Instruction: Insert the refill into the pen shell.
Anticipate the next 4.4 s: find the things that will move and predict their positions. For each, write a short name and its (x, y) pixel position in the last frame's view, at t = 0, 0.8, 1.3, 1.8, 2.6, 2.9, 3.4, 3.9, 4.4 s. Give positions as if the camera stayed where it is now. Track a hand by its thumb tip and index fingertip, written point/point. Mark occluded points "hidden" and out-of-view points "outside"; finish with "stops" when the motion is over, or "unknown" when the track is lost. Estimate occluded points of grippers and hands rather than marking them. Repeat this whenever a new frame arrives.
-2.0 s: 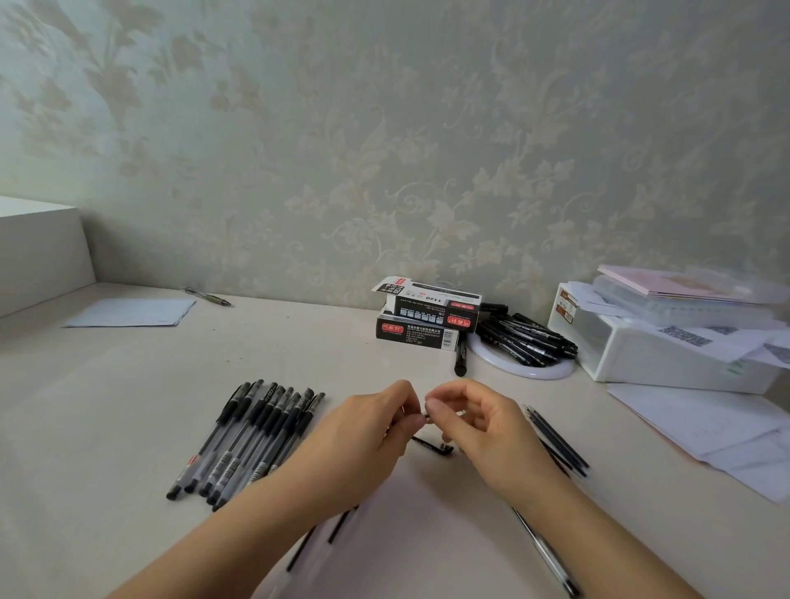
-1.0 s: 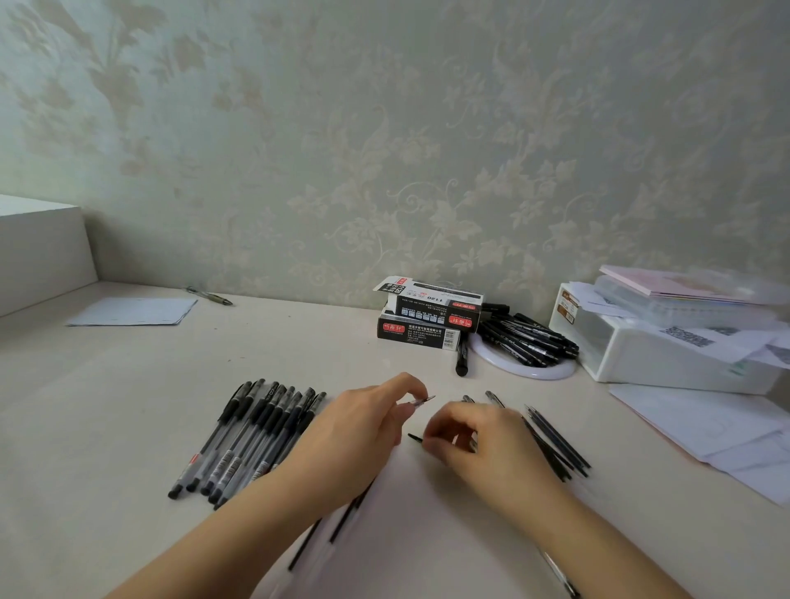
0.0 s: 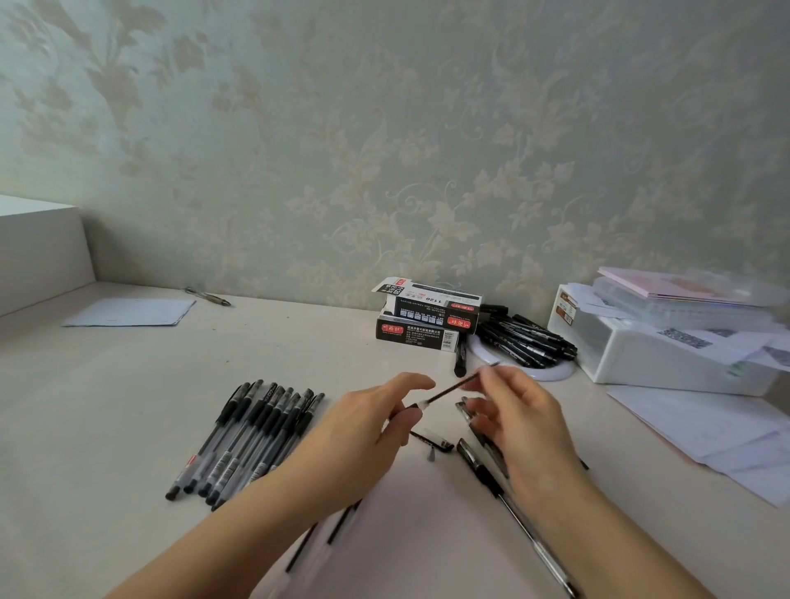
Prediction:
clear pen barrel with black grip: (405, 411) (362, 434) (365, 422) (368, 416) (407, 397) (401, 395) (376, 399) (386, 404) (387, 402)
black ink refill with clear end: hidden (354, 486) (374, 422) (373, 410) (417, 400) (424, 404) (460, 383) stops
left hand: (422, 405)/(443, 383) (375, 448)/(368, 439) (363, 413)/(359, 412) (352, 409)/(351, 413) (421, 395)/(404, 389) (428, 412)/(408, 395) (380, 430)/(378, 397) (409, 396)/(405, 403) (412, 391)/(411, 400)
right hand: (481, 369)/(467, 376) (512, 405)/(515, 414) (479, 399)/(477, 407) (462, 405)/(461, 416) (432, 389)/(427, 391) (450, 383)/(438, 389) (498, 362)/(483, 371) (497, 367)/(481, 376) (504, 367)/(487, 377)

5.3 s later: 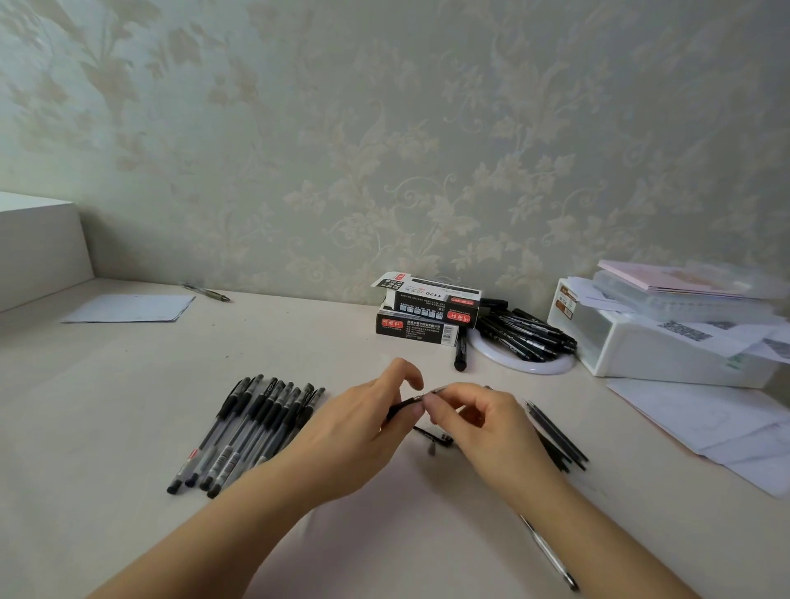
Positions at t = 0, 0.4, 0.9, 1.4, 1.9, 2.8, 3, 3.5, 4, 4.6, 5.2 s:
clear pen barrel with black grip: (397, 409) (394, 404) (386, 423) (387, 417) (393, 417) (401, 416) (398, 411) (401, 409) (387, 402) (382, 414) (393, 420)
black pen cap with clip: (433, 436) (433, 436) (433, 436) (433, 436) (433, 436) (433, 436) (433, 436) (433, 436) (433, 436) (430, 416) (426, 424)
small silver pen tip cone: (432, 450) (430, 437) (426, 422) (423, 406) (423, 410) (429, 416) (424, 410) (427, 409) (422, 399) (410, 415) hidden
black ink refill with clear end: (432, 393) (419, 394) (415, 413) (413, 408) hidden hidden hidden hidden hidden hidden hidden
left hand: (426, 406)/(424, 393) (411, 399)/(424, 393) (407, 411)/(415, 412) (416, 410)/(424, 408) (420, 413)/(418, 413) (425, 413)/(428, 414) (421, 407)/(422, 410) (423, 410)/(426, 412) (410, 397)/(413, 400) (403, 410)/(409, 412) (417, 419)/(416, 421)
right hand: (423, 397)/(418, 409) (417, 443)/(419, 433) (429, 428)/(426, 429) (427, 410)/(427, 402) (425, 414)/(424, 404) (430, 396)/(434, 434) (426, 405)/(427, 413) (426, 403)/(428, 421) (431, 413)/(424, 408) (434, 413)/(428, 410) (424, 428)/(419, 425)

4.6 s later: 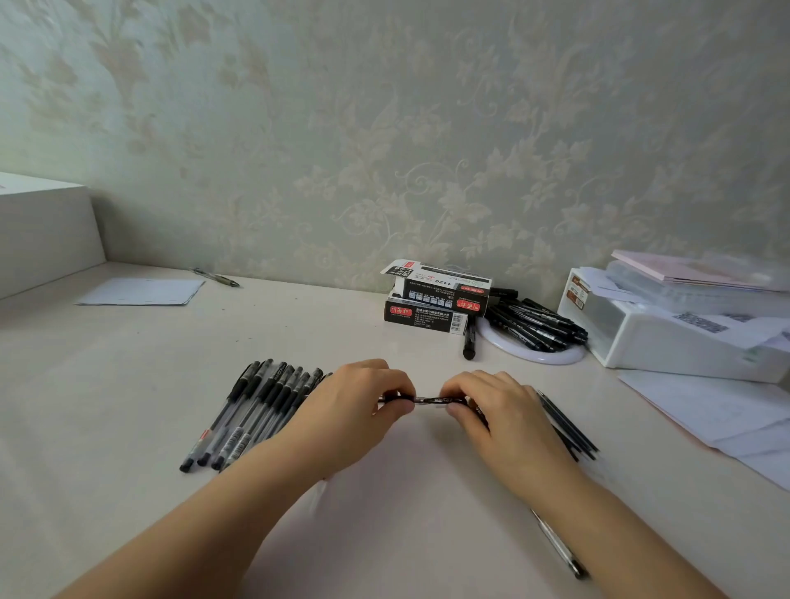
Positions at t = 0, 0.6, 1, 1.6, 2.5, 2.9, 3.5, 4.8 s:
clear pen barrel with black grip: (393, 398) (404, 404) (405, 403) (301, 368) (278, 400) (267, 415) stops
black pen cap with clip: (442, 400) (437, 408) (435, 406) (318, 357) (313, 364) stops
clear pen barrel with black grip: hidden hidden hidden hidden hidden (470, 414) (489, 364) (406, 380)
black pen cap with clip: hidden hidden hidden hidden hidden (453, 397) (469, 336) (443, 366)
left hand: (413, 396)/(418, 397) (427, 404)/(426, 406) (425, 401)/(424, 402) (307, 359)/(305, 362) (335, 357)/(325, 345) (436, 408)/(431, 399) (449, 399)/(437, 406) (444, 368)/(381, 395)
right hand: (444, 400)/(437, 396) (433, 414)/(428, 410) (431, 413)/(425, 406) (441, 397)/(436, 385) (462, 400)/(471, 401) (452, 397)/(465, 406) (474, 345)/(473, 356) (451, 348)/(441, 370)

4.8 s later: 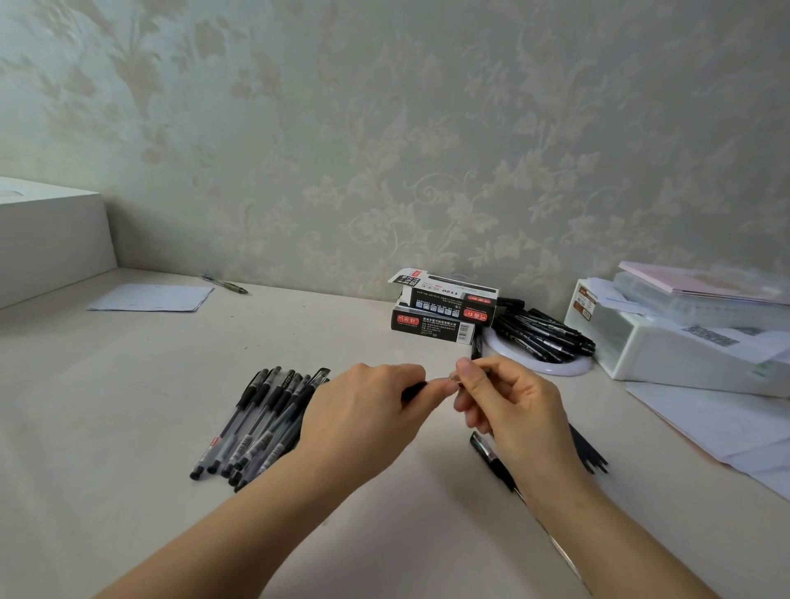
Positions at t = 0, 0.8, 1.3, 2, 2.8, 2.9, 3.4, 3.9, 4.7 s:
clear pen barrel with black grip: (416, 390) (411, 395) (432, 393) (425, 397) (422, 391) (421, 393) (421, 386) (428, 395) (385, 387)
black pen cap with clip: (458, 379) (452, 428) stops
small silver pen tip cone: hidden (434, 389) (443, 393) (446, 394) (463, 387) (459, 396) (441, 442) stops
thin black ink refill: hidden hidden hidden hidden (441, 384) (440, 387) (438, 378) (461, 382) (533, 401)
left hand: (454, 379)/(390, 405) (421, 392)/(406, 397) (437, 389)/(429, 410) (435, 396)/(430, 408) (425, 383)/(438, 381) (424, 386)/(439, 383) (423, 382)/(446, 374) (438, 392)/(460, 370) (398, 378)/(406, 378)
right hand: (460, 360)/(450, 381) (432, 423)/(436, 399) (445, 382)/(440, 409) (443, 395)/(440, 381) (459, 393)/(457, 390) (446, 419)/(443, 417) (435, 409)/(435, 410) (482, 368)/(465, 371) (528, 402)/(533, 414)

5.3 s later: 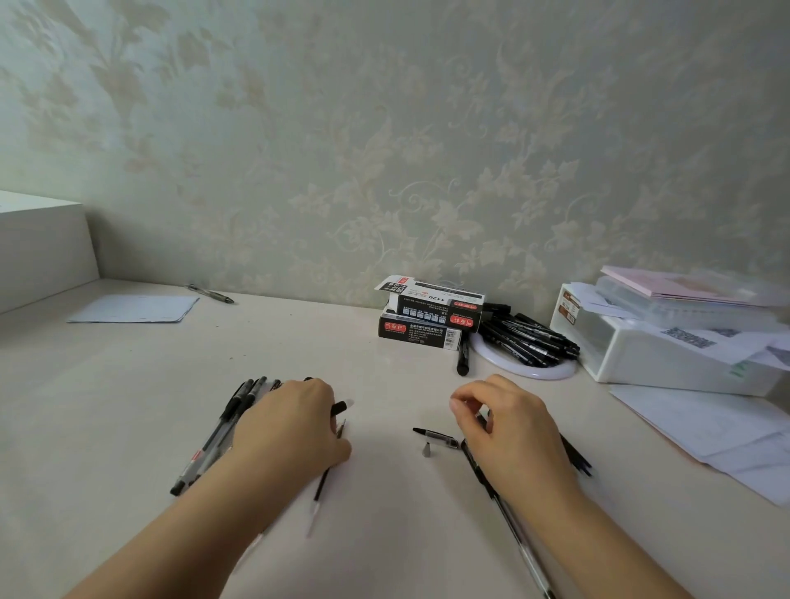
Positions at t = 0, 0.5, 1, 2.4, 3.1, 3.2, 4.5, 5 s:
clear pen barrel with black grip: (337, 408) (356, 392) (388, 404) (408, 404) (411, 420) (409, 420) (404, 414) (409, 412)
small silver pen tip cone: (427, 450) (427, 450) (427, 450) (426, 451) (433, 414) stops
black ink refill with clear end: (325, 478) (369, 406) (450, 392) (425, 396) (423, 418) hidden hidden hidden
left hand: (339, 430)/(321, 423) (357, 404)/(347, 411) (420, 391)/(423, 393) (416, 405)/(423, 404) (423, 419)/(433, 421) (423, 419)/(432, 418) (421, 413)/(426, 410) (424, 415)/(432, 415)
right hand: (456, 402)/(452, 412) (448, 401)/(444, 408) (488, 368)/(473, 383) (411, 443)/(414, 428) (432, 410)/(430, 412) (428, 414)/(429, 409) (426, 404)/(426, 417) (429, 404)/(432, 427)

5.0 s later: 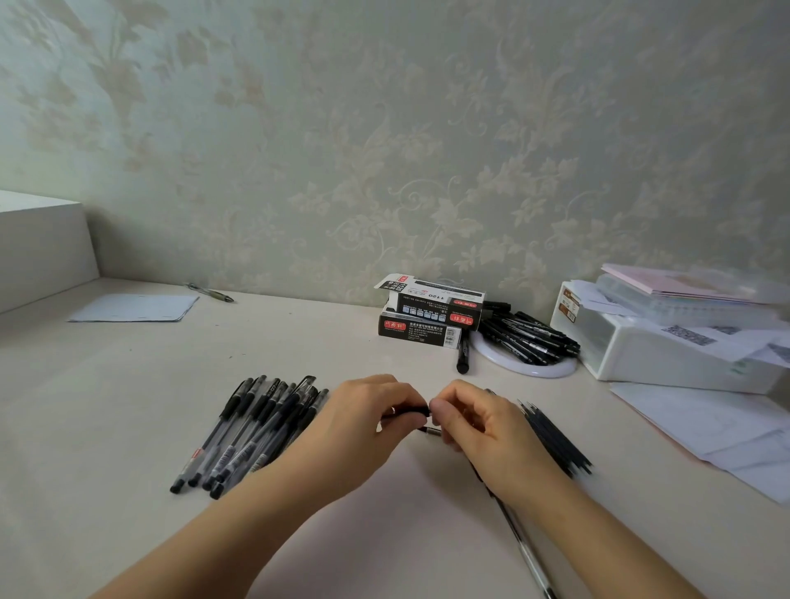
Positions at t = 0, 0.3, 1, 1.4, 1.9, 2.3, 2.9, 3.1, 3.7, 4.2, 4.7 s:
clear pen barrel with black grip: (409, 410) (407, 407) (389, 415) (397, 418) (405, 416) (400, 408) (290, 375) (289, 385) (251, 427) stops
black pen cap with clip: (431, 431) (431, 431) (429, 417) (426, 419) (427, 418) (417, 406) (302, 366) (298, 376) stops
small silver pen tip cone: (432, 411) (436, 407) (414, 417) hidden hidden hidden hidden hidden hidden hidden hidden
capped black gel pen: (511, 521) (511, 521) (511, 521) (511, 521) (511, 521) (511, 521) (511, 521) (511, 521) (503, 511) (457, 491) (425, 411)
left hand: (424, 413)/(432, 413) (422, 410)/(428, 409) (404, 415)/(408, 413) (417, 421)/(405, 416) (419, 411)/(408, 414) (419, 402)/(407, 405) (286, 364)/(279, 368) (283, 373)/(275, 378) (378, 388)/(374, 394) (441, 429)/(430, 447) (434, 417)/(432, 434)
right hand: (429, 402)/(431, 425) (439, 387)/(435, 423) (425, 414)/(428, 412) (427, 420)/(420, 419) (429, 413)/(421, 420) (422, 401)/(418, 395) (426, 408)/(421, 403) (426, 411)/(421, 408) (446, 443)/(475, 450) (442, 395)/(467, 431) (443, 380)/(439, 401)

